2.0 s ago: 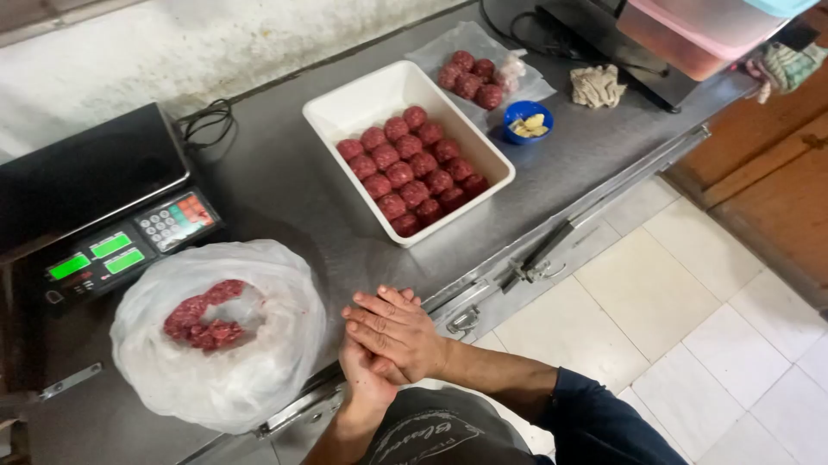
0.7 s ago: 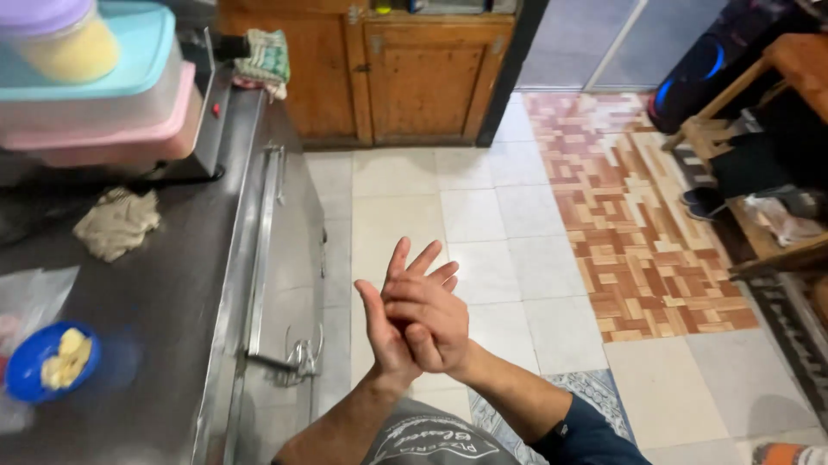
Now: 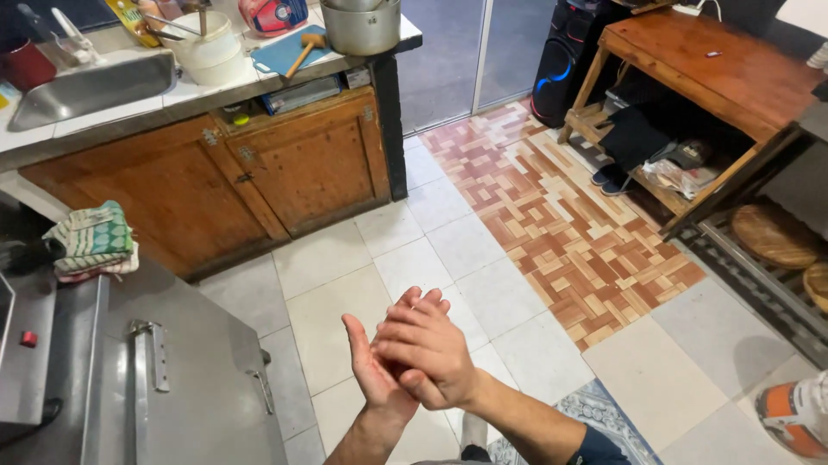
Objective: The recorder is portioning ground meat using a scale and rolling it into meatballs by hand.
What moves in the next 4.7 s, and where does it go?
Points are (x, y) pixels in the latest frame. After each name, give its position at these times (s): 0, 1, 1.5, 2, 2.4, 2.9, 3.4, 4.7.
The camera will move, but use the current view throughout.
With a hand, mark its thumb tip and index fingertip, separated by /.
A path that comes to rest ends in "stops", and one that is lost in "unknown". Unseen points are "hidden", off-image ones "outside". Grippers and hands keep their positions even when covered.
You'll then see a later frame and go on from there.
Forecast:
left hand: (341, 322)/(418, 294) (426, 276)/(483, 254) (465, 187)/(509, 178) (422, 115)/(460, 105) (392, 105)/(439, 87) (399, 98)/(439, 89) (402, 81)/(444, 70) (361, 83)/(397, 66)
right hand: (404, 376)/(376, 352) (496, 331)/(464, 302) (487, 207)/(484, 202) (436, 121)/(436, 122) (427, 100)/(422, 115) (429, 86)/(434, 103) (445, 58)/(436, 72) (388, 54)/(383, 67)

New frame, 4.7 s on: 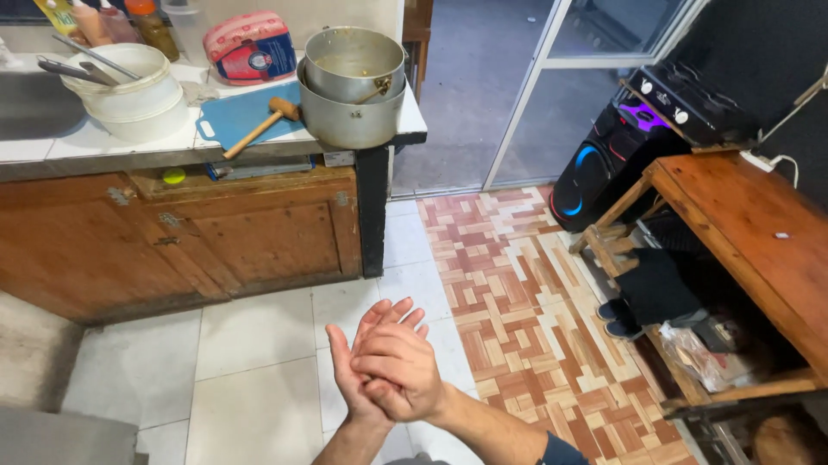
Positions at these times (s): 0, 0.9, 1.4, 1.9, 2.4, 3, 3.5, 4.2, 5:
hand-rolled meatball: hidden hidden hidden hidden hidden hidden hidden (392, 341) (356, 366)
left hand: (325, 332)/(387, 302) (348, 316)/(396, 291) (335, 317)/(390, 295) (353, 316)/(392, 292) (330, 317)/(385, 288) (332, 314)/(390, 297) (323, 313)/(385, 293) (329, 322)/(382, 303) (325, 419)/(365, 337)
right hand: (363, 383)/(355, 370) (370, 359)/(365, 357) (361, 380)/(342, 349) (372, 396)/(351, 343) (366, 374)/(354, 334) (357, 359)/(364, 354) (358, 359)/(360, 353) (432, 287)/(390, 266) (396, 303)/(340, 306)

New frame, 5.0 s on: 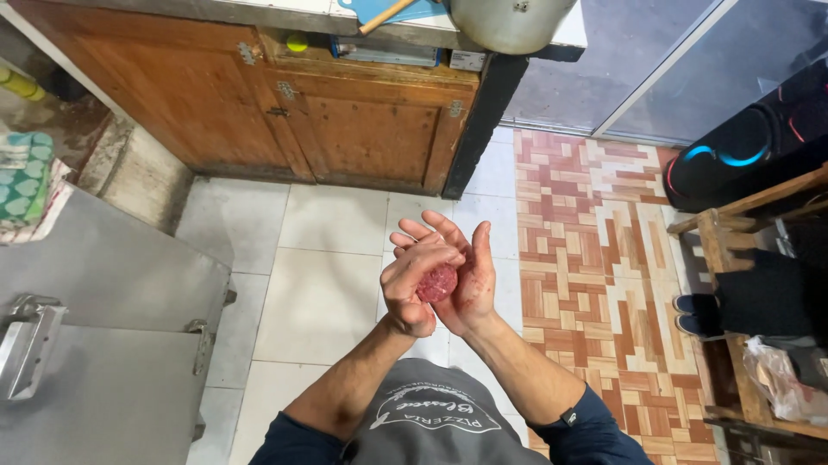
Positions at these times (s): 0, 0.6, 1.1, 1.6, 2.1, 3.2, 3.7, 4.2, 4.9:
hand-rolled meatball: (437, 282) (418, 352) outside outside outside outside outside outside hidden
left hand: (401, 328)/(455, 253) outside/(392, 385) outside outside outside outside unknown
right hand: (495, 225)/(429, 213) (452, 292)/(401, 303) (397, 456)/outside outside outside outside unknown

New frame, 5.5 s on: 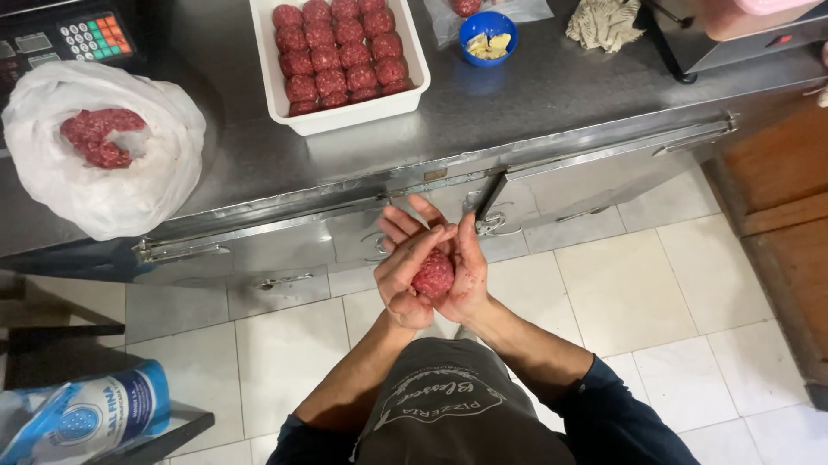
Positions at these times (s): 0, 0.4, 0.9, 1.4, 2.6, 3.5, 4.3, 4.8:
hand-rolled meatball: (433, 274) (439, 257) (388, 261) (400, 265) (402, 274) (437, 262) (475, 283) (535, 296)
left hand: (398, 314)/(442, 230) (376, 284)/(425, 208) (332, 230)/(393, 198) (338, 234)/(396, 205) (344, 233)/(408, 208) (371, 290)/(413, 204) (427, 318)/(479, 221) (517, 353)/(534, 231)
right hand: (476, 212)/(412, 191) (506, 213)/(443, 180) (429, 290)/(377, 221) (499, 278)/(450, 181) (434, 281)/(389, 256) (494, 217)/(442, 191) (527, 221)/(454, 195) (571, 219)/(494, 204)

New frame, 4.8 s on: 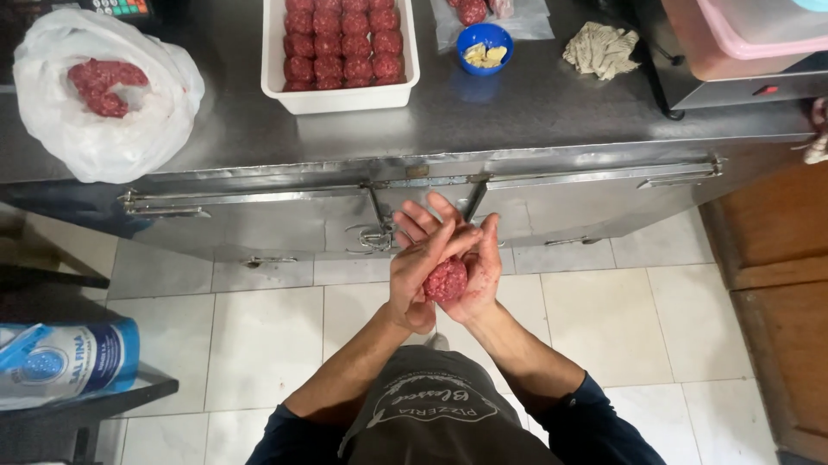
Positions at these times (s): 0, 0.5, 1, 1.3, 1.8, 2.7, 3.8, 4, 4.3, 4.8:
hand-rolled meatball: (445, 280) (434, 260) (311, 246) (242, 242) (169, 201) outside outside stops
loose portion of ground meat: (103, 101) (103, 101) (103, 101) (103, 101) (103, 101) (103, 101) (103, 101) (103, 101) (103, 101) (98, 125)
white plastic bag: (110, 94) (110, 94) (110, 94) (110, 94) (110, 94) (110, 94) (110, 94) (102, 118) (95, 111) (102, 116)
left hand: (414, 332)/(457, 218) (397, 309)/(415, 205) (218, 232)/(282, 188) (163, 222)/(216, 181) (148, 183)/(204, 156) (74, 81)/(91, 75) (22, 86)/outside (63, 94)/(61, 86) (50, 86)/(52, 72) (54, 116)/(64, 105)
right hand: (501, 214)/(432, 192) (479, 210)/(414, 203) (345, 266)/(301, 202) (244, 248)/(208, 184) (175, 195)/(159, 127) outside (64, 86)/(45, 68) (48, 114)/(40, 104) (59, 108)/(69, 97) (95, 135)/(80, 105)

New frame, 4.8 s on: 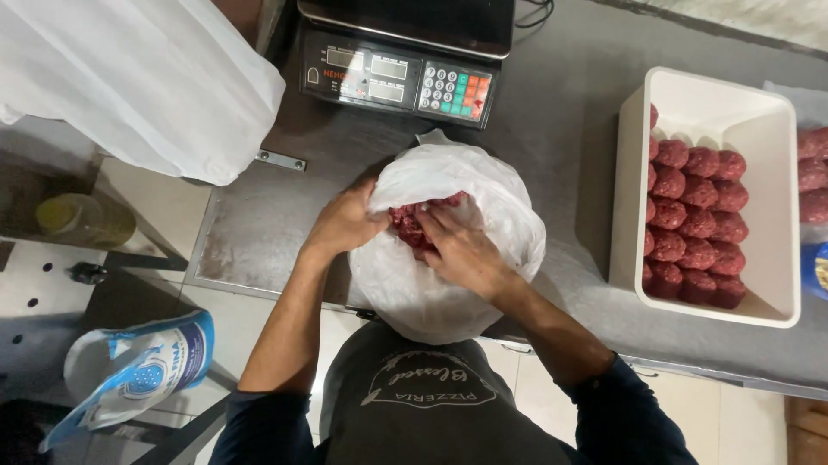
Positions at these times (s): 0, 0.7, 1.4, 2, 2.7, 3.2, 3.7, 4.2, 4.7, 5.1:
loose portion of ground meat: (414, 229) (431, 216) (421, 229) (425, 227) (434, 232) (468, 221) (421, 241) (427, 237) (387, 244) (376, 243)
left hand: (388, 219)/(381, 190) (386, 216)/(392, 187) (391, 220)/(402, 195) (399, 195)/(394, 180) (427, 289)/(429, 280) (411, 266)/(412, 247) (397, 194)/(432, 198) (416, 195)/(420, 212) (360, 197)/(378, 210) (345, 199)/(365, 211)
right hand: (424, 254)/(417, 210) (427, 230)/(428, 203) (421, 236)/(409, 216) (427, 255)/(419, 240) (431, 252)/(434, 215) (452, 237)/(466, 199) (408, 267)/(419, 234) (429, 264)/(433, 241) (440, 244)/(432, 214) (448, 238)/(442, 187)

